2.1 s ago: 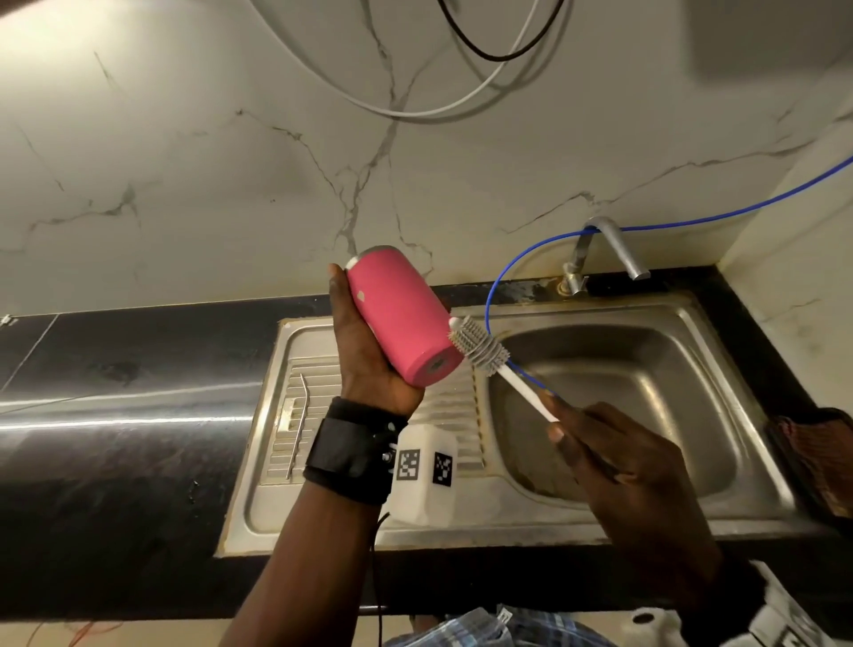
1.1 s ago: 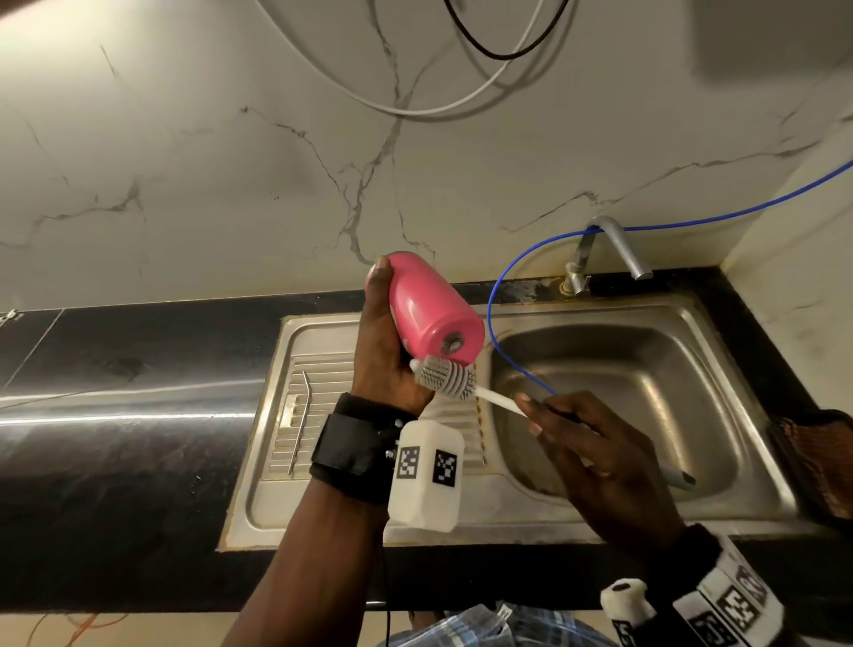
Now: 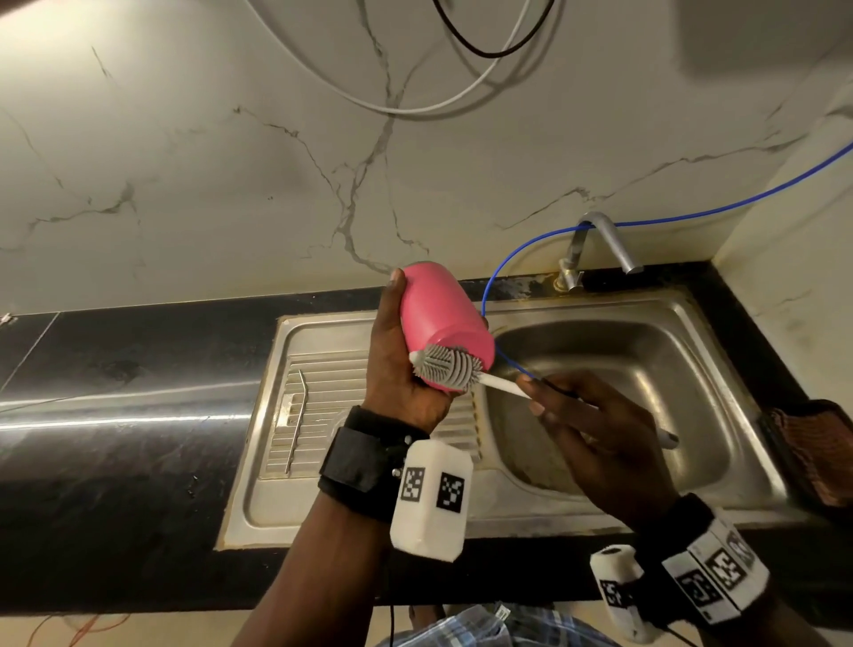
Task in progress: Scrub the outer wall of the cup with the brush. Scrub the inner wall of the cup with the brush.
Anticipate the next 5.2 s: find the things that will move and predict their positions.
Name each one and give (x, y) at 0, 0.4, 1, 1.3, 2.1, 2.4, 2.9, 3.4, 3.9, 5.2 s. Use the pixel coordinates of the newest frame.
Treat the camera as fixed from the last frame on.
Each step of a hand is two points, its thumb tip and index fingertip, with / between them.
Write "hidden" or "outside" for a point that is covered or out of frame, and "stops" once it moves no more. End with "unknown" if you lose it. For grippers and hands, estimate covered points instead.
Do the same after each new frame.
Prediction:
pink steel cup: (444, 321) (434, 323) (443, 332) (430, 327) (445, 367) (477, 390) (470, 370) (476, 335) (482, 348) (467, 343)
bottle brush with gray handle: (544, 398) (559, 402) (559, 403) (571, 413) (627, 381) (641, 364) (585, 326) (572, 290) (566, 306) (577, 310)
left hand: (407, 274)/(454, 289) (398, 278)/(450, 291) (411, 285)/(465, 300) (397, 278)/(447, 291) (464, 331)/(441, 320) (507, 429)/(470, 353) (498, 403)/(460, 330) (499, 364)/(476, 294) (503, 379)/(480, 311) (488, 368)/(453, 312)
right hand: (544, 408)/(524, 378) (559, 411)/(543, 377) (555, 407)/(544, 378) (565, 419)/(550, 392) (610, 378)/(597, 352) (591, 370)/(571, 364) (518, 355)/(542, 374) (508, 316)/(532, 338) (513, 333)/(537, 350) (511, 331)/(530, 354)

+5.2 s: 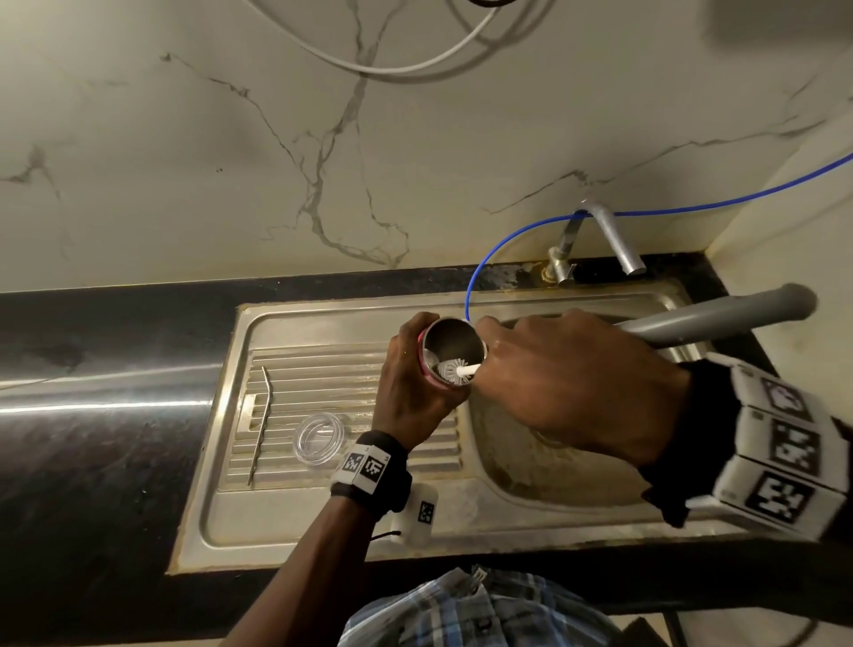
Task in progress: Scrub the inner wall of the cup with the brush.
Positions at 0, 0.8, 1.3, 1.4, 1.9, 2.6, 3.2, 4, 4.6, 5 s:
pink steel cup: (450, 354) (472, 371) (477, 376) (489, 383) (497, 387) (496, 397) (472, 379) (499, 381) (483, 366) (496, 360)
bottle brush with gray handle: (586, 341) (570, 321) (574, 322) (569, 319) (584, 294) (585, 319) (627, 282) (600, 312) (624, 312) (619, 312)
left hand: (473, 382)/(435, 318) (502, 396)/(476, 333) (497, 407)/(486, 337) (506, 414)/(487, 342) (501, 429)/(497, 354) (502, 447)/(494, 368) (487, 423)/(474, 346) (504, 424)/(496, 347) (496, 409)/(479, 332) (505, 405)/(491, 326)
right hand: (507, 362)/(528, 389) (478, 345)/(478, 351) (481, 349)/(481, 355) (479, 349)/(479, 353) (510, 338)/(505, 336) (514, 359)/(514, 361) (534, 327)/(549, 325) (519, 345)/(516, 347) (532, 344)/(538, 349) (533, 343)/(535, 349)

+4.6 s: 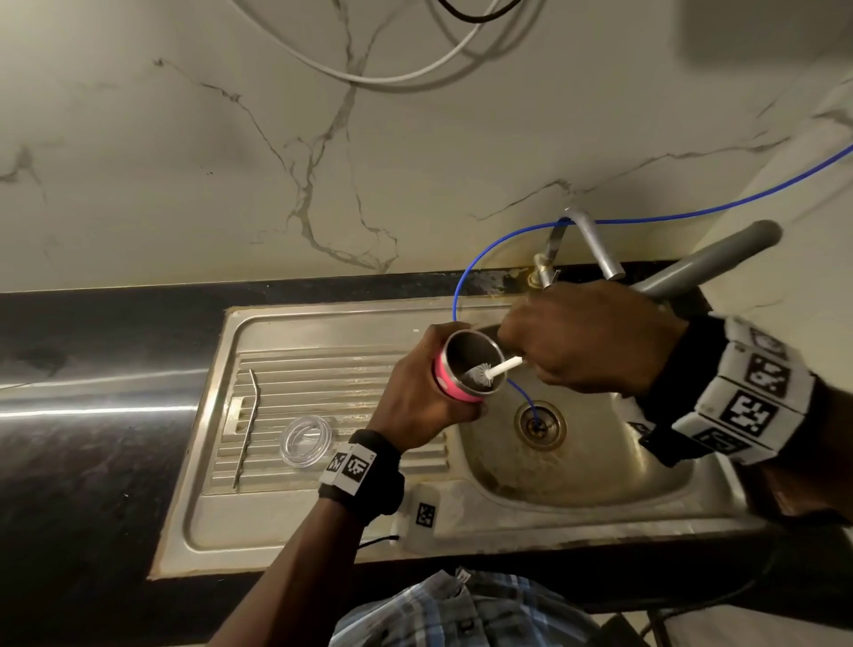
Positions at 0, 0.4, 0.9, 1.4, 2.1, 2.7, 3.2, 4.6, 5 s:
pink steel cup: (468, 367) (481, 361) (472, 364) (464, 364) (468, 362) (470, 372) (488, 383) (472, 382) (490, 383)
bottle brush with gray handle: (600, 312) (595, 313) (602, 311) (610, 315) (585, 327) (570, 316) (565, 314) (607, 255) (586, 286)
left hand: (480, 409)/(464, 334) (489, 405)/(476, 327) (482, 406)/(467, 330) (478, 403)/(460, 328) (490, 400)/(477, 323) (491, 403)/(477, 321) (495, 418)/(488, 355) (485, 423)/(470, 352) (493, 428)/(487, 353)
right hand: (514, 343)/(518, 348) (514, 342)/(516, 348) (517, 346)/(530, 357) (517, 347)/(531, 352) (494, 356)/(490, 366) (487, 351)/(498, 356) (489, 350)/(498, 360) (523, 298)/(548, 296) (515, 333)/(528, 337)

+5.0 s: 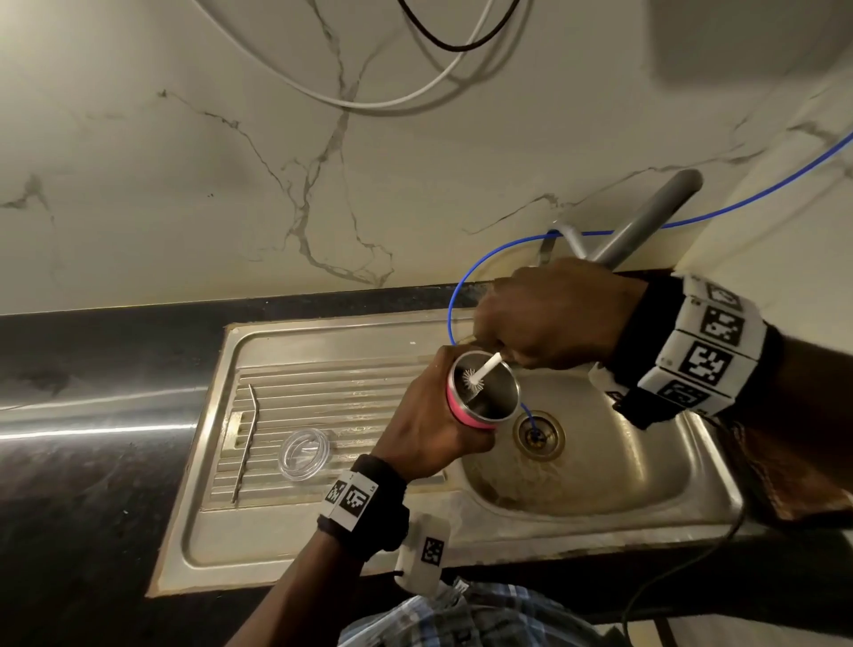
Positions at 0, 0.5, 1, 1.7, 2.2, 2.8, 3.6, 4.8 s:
pink steel cup: (481, 391) (466, 393) (451, 385) (454, 402) (449, 392) (450, 396) (453, 406) (458, 400)
bottle brush with gray handle: (566, 293) (585, 285) (591, 297) (538, 364) (546, 364) (538, 328) (515, 346) (552, 353)
left hand: (485, 435)/(478, 361) (476, 436)/(466, 366) (472, 422)/(449, 358) (478, 438)/(455, 370) (475, 429)/(449, 367) (462, 426)/(443, 366) (478, 435)/(456, 376) (474, 432)/(454, 376)
right hand: (501, 340)/(513, 344) (512, 330)/(527, 331) (505, 343)/(509, 351) (460, 395)/(465, 403) (460, 395)/(461, 401) (452, 366)/(461, 378) (444, 388)/(456, 401) (468, 389)/(482, 399)

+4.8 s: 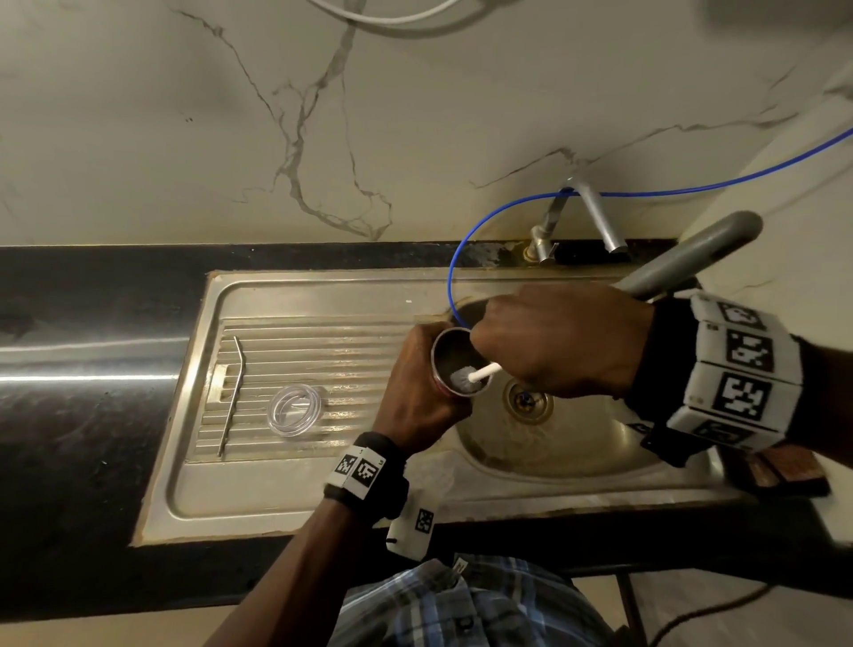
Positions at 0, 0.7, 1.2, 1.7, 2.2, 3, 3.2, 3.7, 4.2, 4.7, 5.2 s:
pink steel cup: (462, 362) (459, 362) (455, 362) (462, 362) (448, 357) (465, 353) (471, 353) (479, 366) (484, 377) (459, 380) (420, 359)
bottle brush with gray handle: (580, 315) (567, 275) (584, 283) (561, 305) (585, 282) (571, 277) (569, 269) (562, 273) (553, 287) (554, 308) (563, 291)
left hand: (477, 394)/(460, 337) (464, 398)/(457, 340) (465, 401)/(452, 343) (472, 397)/(461, 343) (460, 391)/(448, 334) (472, 392)/(463, 331) (477, 392)/(465, 331) (486, 408)/(476, 333) (486, 416)/(475, 345) (480, 407)/(468, 362) (436, 399)/(414, 335)
right hand: (485, 350)/(500, 361) (479, 321)/(505, 321) (497, 329)/(516, 329) (474, 348)/(492, 348) (486, 325)/(502, 331) (490, 318)/(492, 321) (486, 308)/(486, 311) (479, 312)/(477, 315) (470, 327)/(471, 329) (481, 356)/(496, 374) (475, 319)/(471, 328)

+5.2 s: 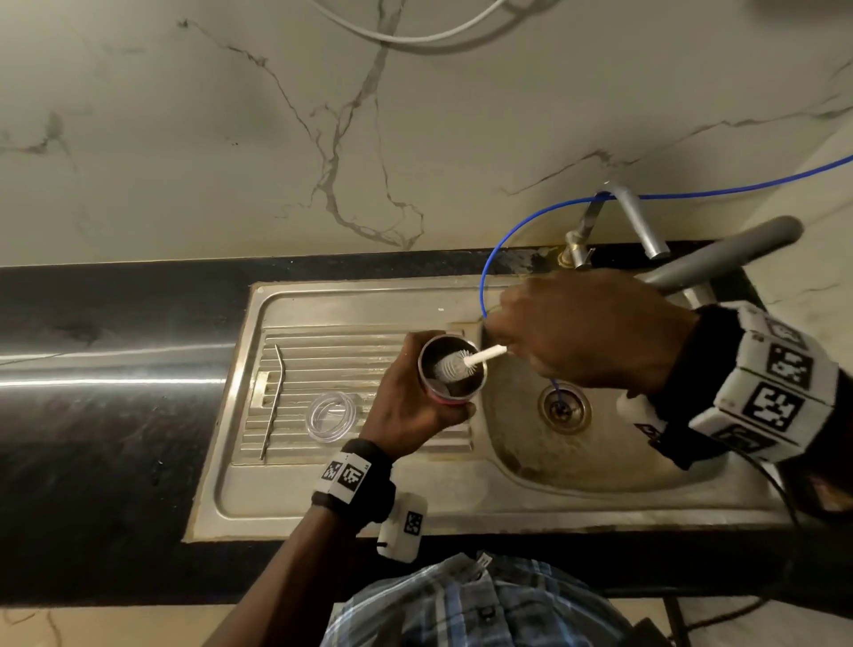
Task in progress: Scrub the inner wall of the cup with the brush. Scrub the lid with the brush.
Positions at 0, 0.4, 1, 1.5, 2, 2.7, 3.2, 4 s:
pink steel cup: (452, 370) (414, 344) (420, 357) stops
bottle brush with gray handle: (600, 304) (572, 353) (574, 413) (569, 412) (594, 476) (647, 501) (739, 502) (817, 497)
clear plastic lid: (332, 416) (332, 416) (332, 416) (332, 416) (355, 414) (508, 383) (558, 406) (578, 419)
left hand: (469, 410)/(446, 345) (445, 374)/(405, 321) (447, 388)/(409, 334) (361, 423)/(346, 367) (378, 440)/(359, 394) (500, 342)/(510, 358) (556, 362)/(574, 376) (574, 370)/(587, 393)
right hand: (507, 333)/(503, 341) (516, 342)/(527, 349) (530, 391)/(533, 398) (544, 401)/(542, 401) (551, 452)/(544, 439) (619, 462)/(612, 425) (674, 480)/(652, 434) (715, 480)/(682, 438)

